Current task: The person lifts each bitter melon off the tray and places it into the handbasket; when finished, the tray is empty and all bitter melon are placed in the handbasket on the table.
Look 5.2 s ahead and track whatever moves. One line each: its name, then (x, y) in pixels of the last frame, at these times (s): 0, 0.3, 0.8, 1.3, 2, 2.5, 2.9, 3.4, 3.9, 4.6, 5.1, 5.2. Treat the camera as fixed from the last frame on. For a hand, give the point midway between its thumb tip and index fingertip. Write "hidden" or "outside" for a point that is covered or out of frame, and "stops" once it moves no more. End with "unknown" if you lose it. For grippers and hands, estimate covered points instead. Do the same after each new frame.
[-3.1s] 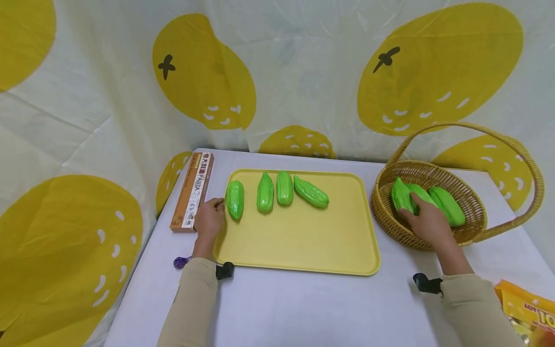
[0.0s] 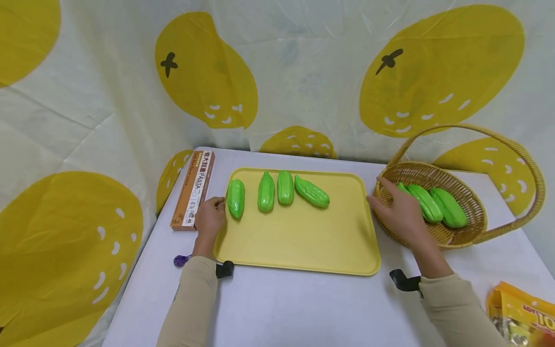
green bitter melon: (312, 193) (312, 193) (312, 193) (312, 193) (311, 192) (314, 194) (323, 195) (347, 195) (386, 188) (425, 194) (416, 202) (412, 203)
right hand: (380, 187) (365, 190) (340, 190) (326, 191) (319, 191) (323, 194) (333, 198) (358, 199) (397, 197) (437, 198) (427, 205) (424, 206)

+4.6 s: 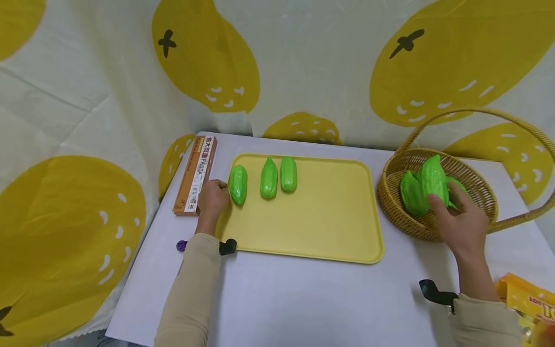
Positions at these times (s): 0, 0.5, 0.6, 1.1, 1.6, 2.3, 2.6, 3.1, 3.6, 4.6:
green bitter melon: (434, 181) (425, 190) (421, 191) (409, 192) (404, 191) (400, 190) (400, 190) (399, 193) stops
right hand: (447, 186) (437, 193) (433, 194) (418, 197) (415, 197) (411, 194) (410, 194) (409, 195) (414, 194) (411, 175)

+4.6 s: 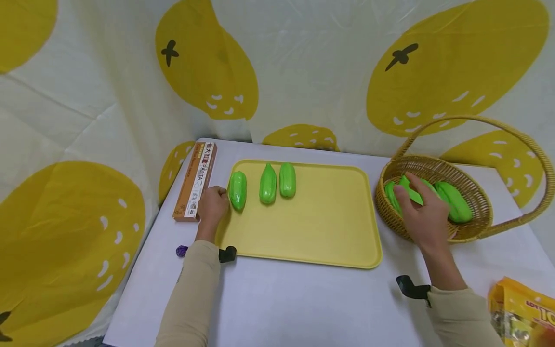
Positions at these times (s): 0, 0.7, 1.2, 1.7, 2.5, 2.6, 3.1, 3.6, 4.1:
green bitter melon: (287, 180) (287, 180) (287, 180) (287, 180) (287, 179) (287, 178) (286, 179) (292, 180) (309, 180)
right hand: (407, 180) (348, 173) (319, 175) (299, 177) (288, 179) (288, 179) (288, 180) (295, 182) (312, 183)

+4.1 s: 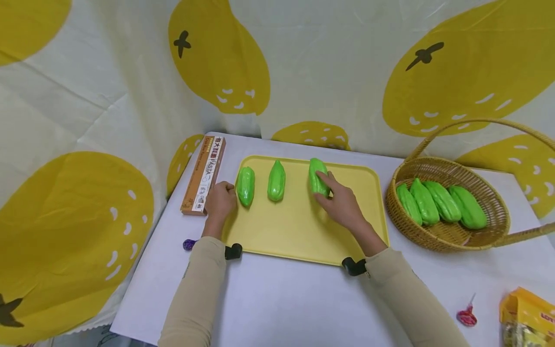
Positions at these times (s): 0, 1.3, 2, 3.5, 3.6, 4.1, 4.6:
green bitter melon: (318, 178) (403, 180) (454, 195) (464, 196) stops
right hand: (322, 182) (407, 187) (461, 196) (478, 196) (479, 196) (476, 190) (454, 181)

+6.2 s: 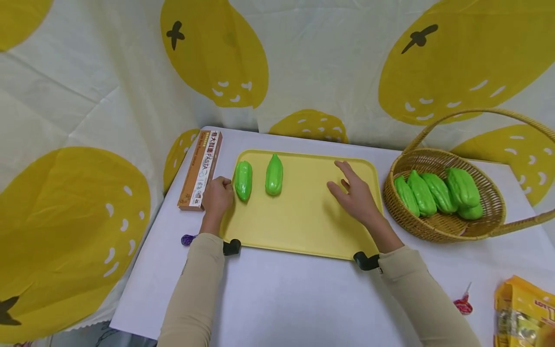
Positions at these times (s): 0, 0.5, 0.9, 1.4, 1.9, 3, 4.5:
green bitter melon: (274, 175) (274, 175) (274, 175) (274, 175) (274, 175) (277, 176) (326, 168)
right hand: (338, 172) (305, 173) (286, 176) (275, 179) (272, 180) (278, 183) (329, 181)

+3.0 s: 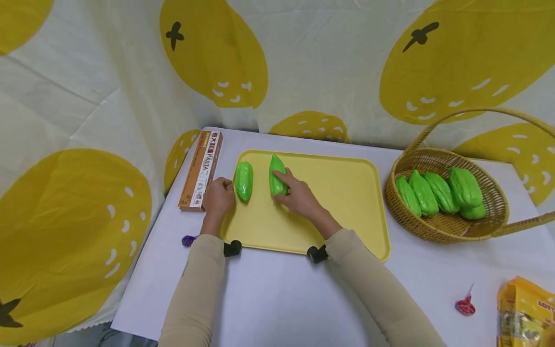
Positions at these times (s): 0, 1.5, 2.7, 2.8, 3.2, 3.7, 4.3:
green bitter melon: (277, 176) (327, 168) (432, 176) (436, 178) (439, 182) stops
right hand: (278, 184) (329, 181) (436, 182) (440, 183) (444, 187) (442, 190) (448, 189)

